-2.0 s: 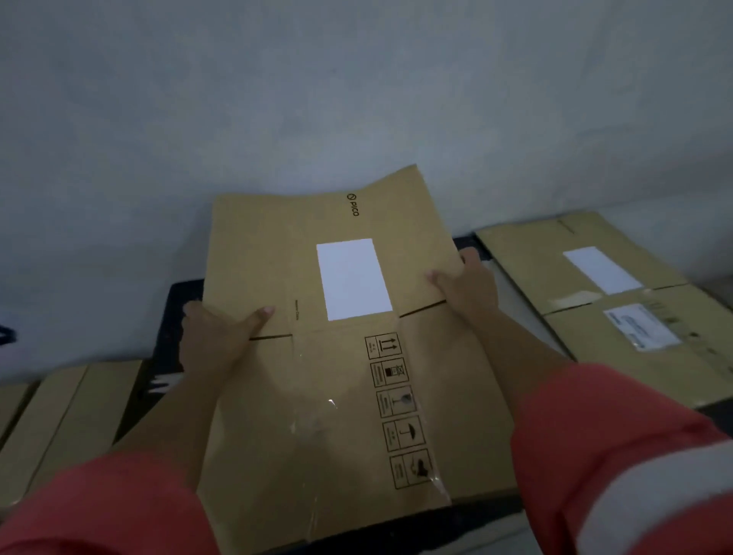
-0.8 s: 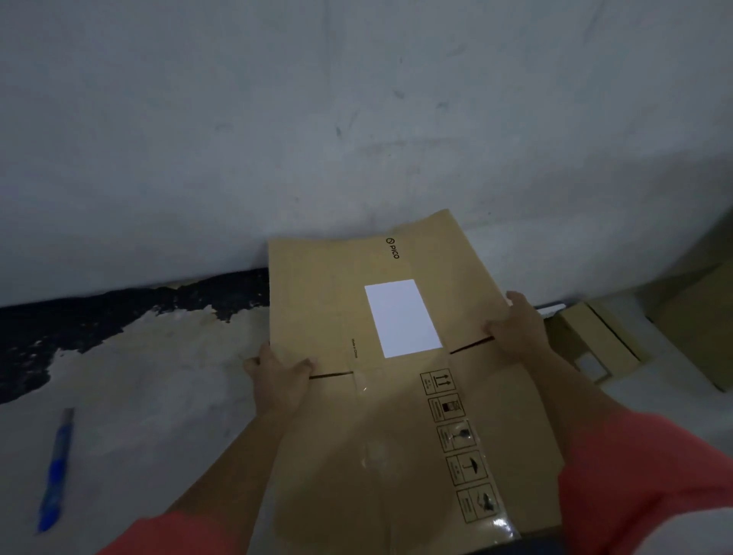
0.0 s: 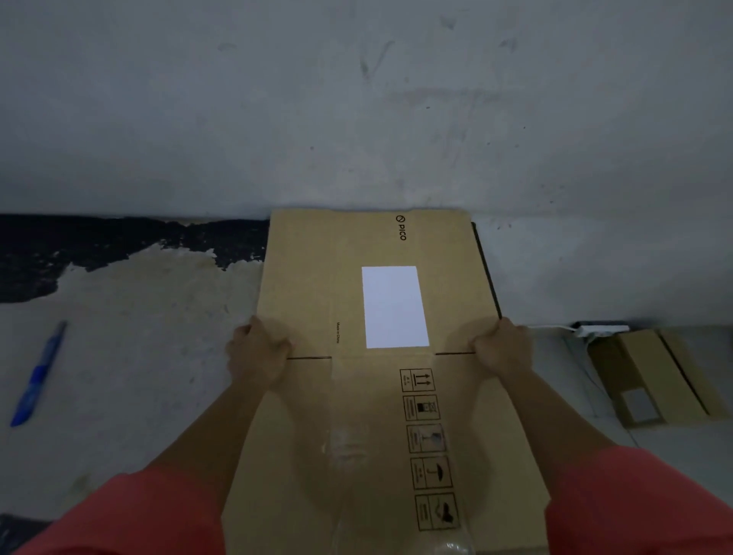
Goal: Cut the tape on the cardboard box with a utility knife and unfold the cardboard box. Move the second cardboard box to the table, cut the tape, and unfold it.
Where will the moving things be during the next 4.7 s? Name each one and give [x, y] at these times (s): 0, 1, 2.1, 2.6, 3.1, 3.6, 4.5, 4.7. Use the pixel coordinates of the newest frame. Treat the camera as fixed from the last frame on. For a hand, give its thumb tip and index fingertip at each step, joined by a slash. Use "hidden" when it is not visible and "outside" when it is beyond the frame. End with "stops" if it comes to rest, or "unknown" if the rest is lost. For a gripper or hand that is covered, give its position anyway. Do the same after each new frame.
flattened cardboard box with white label: [384, 364] [363, 349] stops
left hand: [289, 337]/[250, 317] outside outside outside outside outside outside outside
right hand: [474, 341]/[496, 327] [36, 330]/[94, 295] outside outside outside outside outside outside

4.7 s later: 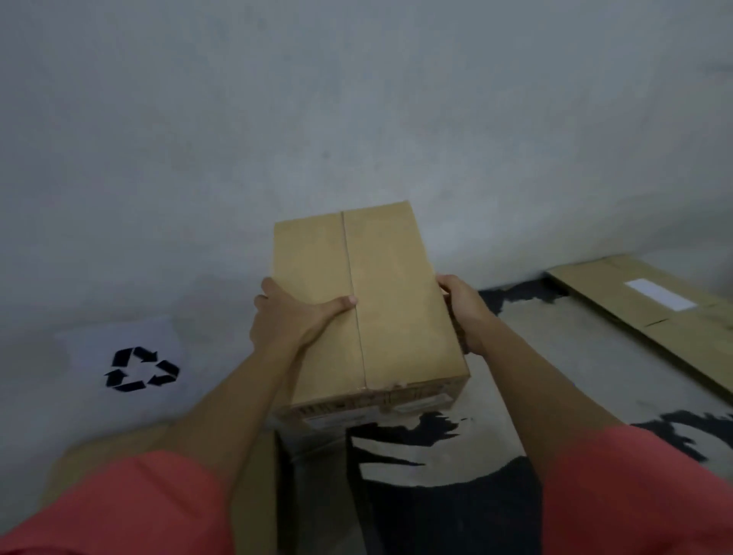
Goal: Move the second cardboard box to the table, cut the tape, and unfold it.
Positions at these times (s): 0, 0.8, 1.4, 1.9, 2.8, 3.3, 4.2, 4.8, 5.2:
cardboard box with UN 3481 mark: [364, 318] [544, 339] [532, 321] [530, 314] [494, 340] [501, 338] [509, 338] stops
blue utility knife: [556, 370] [556, 370] [556, 370] [556, 370] [556, 370] [556, 370] [575, 322] [571, 378] [577, 383]
left hand: [354, 294]/[265, 275] [507, 331]/[484, 343] [497, 283]/[500, 310] [488, 308]/[491, 320] [451, 316]/[420, 299] [518, 328]/[465, 312] [516, 387]/[484, 325] [518, 380]/[493, 342] [518, 377]/[492, 342]
right hand: [437, 276]/[424, 296] [557, 279]/[538, 274] [507, 294]/[524, 273] [544, 270]/[533, 258] [473, 337]/[467, 312] [550, 335]/[545, 335] [563, 325]/[546, 318] [559, 375]/[540, 370] [556, 374]/[538, 371]

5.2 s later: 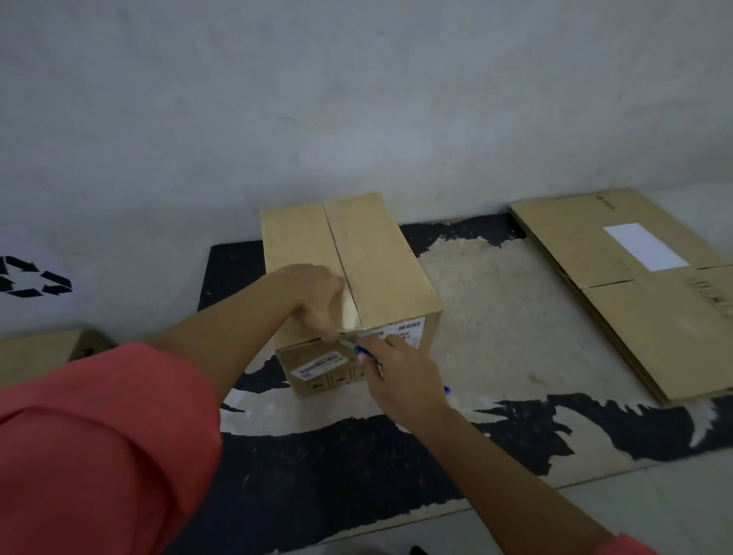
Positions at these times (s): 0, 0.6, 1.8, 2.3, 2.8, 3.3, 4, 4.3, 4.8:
cardboard box with UN 3481 mark: [346, 293] [344, 294] [354, 294] [359, 288] [362, 287] [346, 288] stops
blue utility knife: [378, 360] [384, 358] [412, 242] [434, 233] [432, 280] [429, 274] [429, 320] [425, 325] [417, 327]
left hand: [335, 340]/[340, 292] [335, 344]/[370, 282] [300, 314]/[332, 283] [366, 325]/[327, 269] [359, 300]/[350, 268] [393, 338]/[366, 269] [355, 340]/[371, 258] [349, 353]/[367, 257] [350, 348]/[363, 264]
right hand: [362, 345]/[356, 337] [375, 339]/[376, 343] [401, 245]/[413, 235] [396, 270]/[439, 230] [410, 307]/[435, 298] [407, 298]/[408, 273] [408, 316]/[400, 281] [403, 320]/[400, 280] [396, 319]/[393, 283]

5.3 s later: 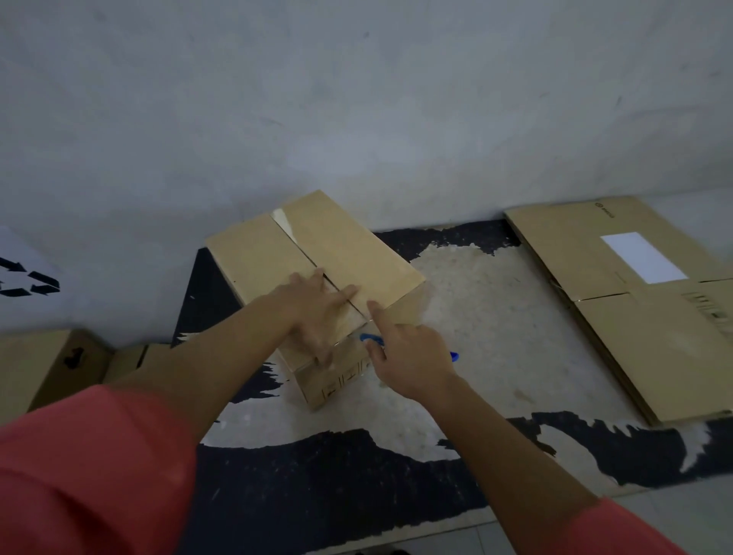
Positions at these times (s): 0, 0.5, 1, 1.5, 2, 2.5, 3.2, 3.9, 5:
blue utility knife: [384, 342] [432, 303] [345, 242] [271, 206] [262, 205] [283, 235] [373, 318] [439, 299] hidden
left hand: [335, 371]/[360, 277] [332, 362]/[364, 280] [318, 311]/[310, 269] [299, 303]/[276, 233] [299, 304]/[276, 233] [299, 303]/[275, 234] [300, 301]/[290, 255] [350, 280]/[290, 250] [315, 257]/[295, 222]
right hand: [367, 332]/[371, 290] [421, 298]/[425, 270] [355, 251]/[357, 252] [283, 212]/[291, 214] [283, 209]/[284, 211] [299, 235]/[301, 236] [394, 329]/[382, 317] [443, 311]/[443, 298] [322, 260]/[368, 239]

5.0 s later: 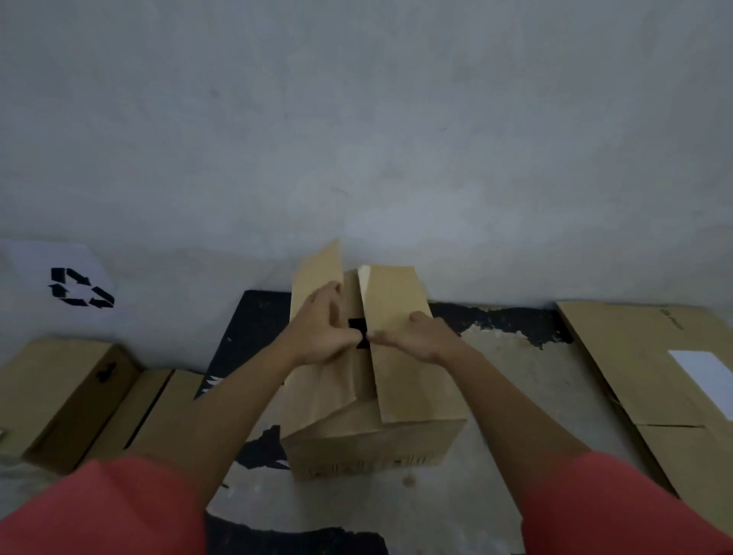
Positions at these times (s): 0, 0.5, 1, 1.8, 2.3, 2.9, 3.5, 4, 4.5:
cardboard box with UN 3481 mark: [369, 372] [362, 373] [363, 371] [373, 361] [372, 373] [384, 369] [386, 382] [358, 366] [395, 357]
left hand: [362, 336]/[347, 295] [252, 319]/[243, 268] [282, 326]/[278, 314] [303, 265]/[306, 260] [354, 304]/[344, 248] [385, 189]/[425, 226] [303, 301]/[298, 284] [281, 280]/[264, 254] [507, 409]/[488, 323]
right hand: [366, 338]/[414, 318] [453, 305]/[451, 313] [446, 343]/[444, 324] [469, 358]/[487, 386] [429, 435]/[454, 396] [465, 342]/[454, 299] [432, 322]/[430, 357] [482, 375]/[450, 392] [560, 333]/[507, 325]

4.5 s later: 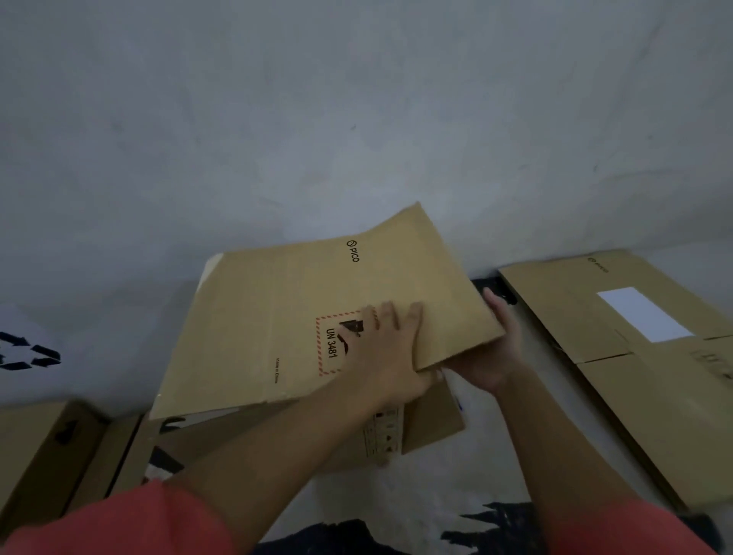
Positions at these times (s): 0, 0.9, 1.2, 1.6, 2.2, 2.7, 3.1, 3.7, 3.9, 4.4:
cardboard box with UN 3481 mark: [338, 349] [287, 357] [288, 363] [297, 356] [293, 346] [293, 354] [301, 347] [296, 414] [301, 421] [292, 418]
left hand: [444, 373]/[418, 300] [337, 359]/[337, 311] [343, 365]/[343, 309] [362, 375]/[355, 308] [365, 386]/[358, 313] [372, 398]/[360, 352] [396, 380]/[383, 305] [377, 399]/[355, 355] [375, 396]/[355, 359] [280, 380]/[279, 390]
right hand: [477, 295]/[436, 298] [341, 342]/[349, 320] [375, 323]/[364, 335] [383, 384]/[379, 375] [389, 300]/[383, 300] [419, 263]/[422, 264] [418, 250]/[407, 258] [376, 333]/[375, 312] [370, 344]/[376, 325] [366, 374]/[397, 362]

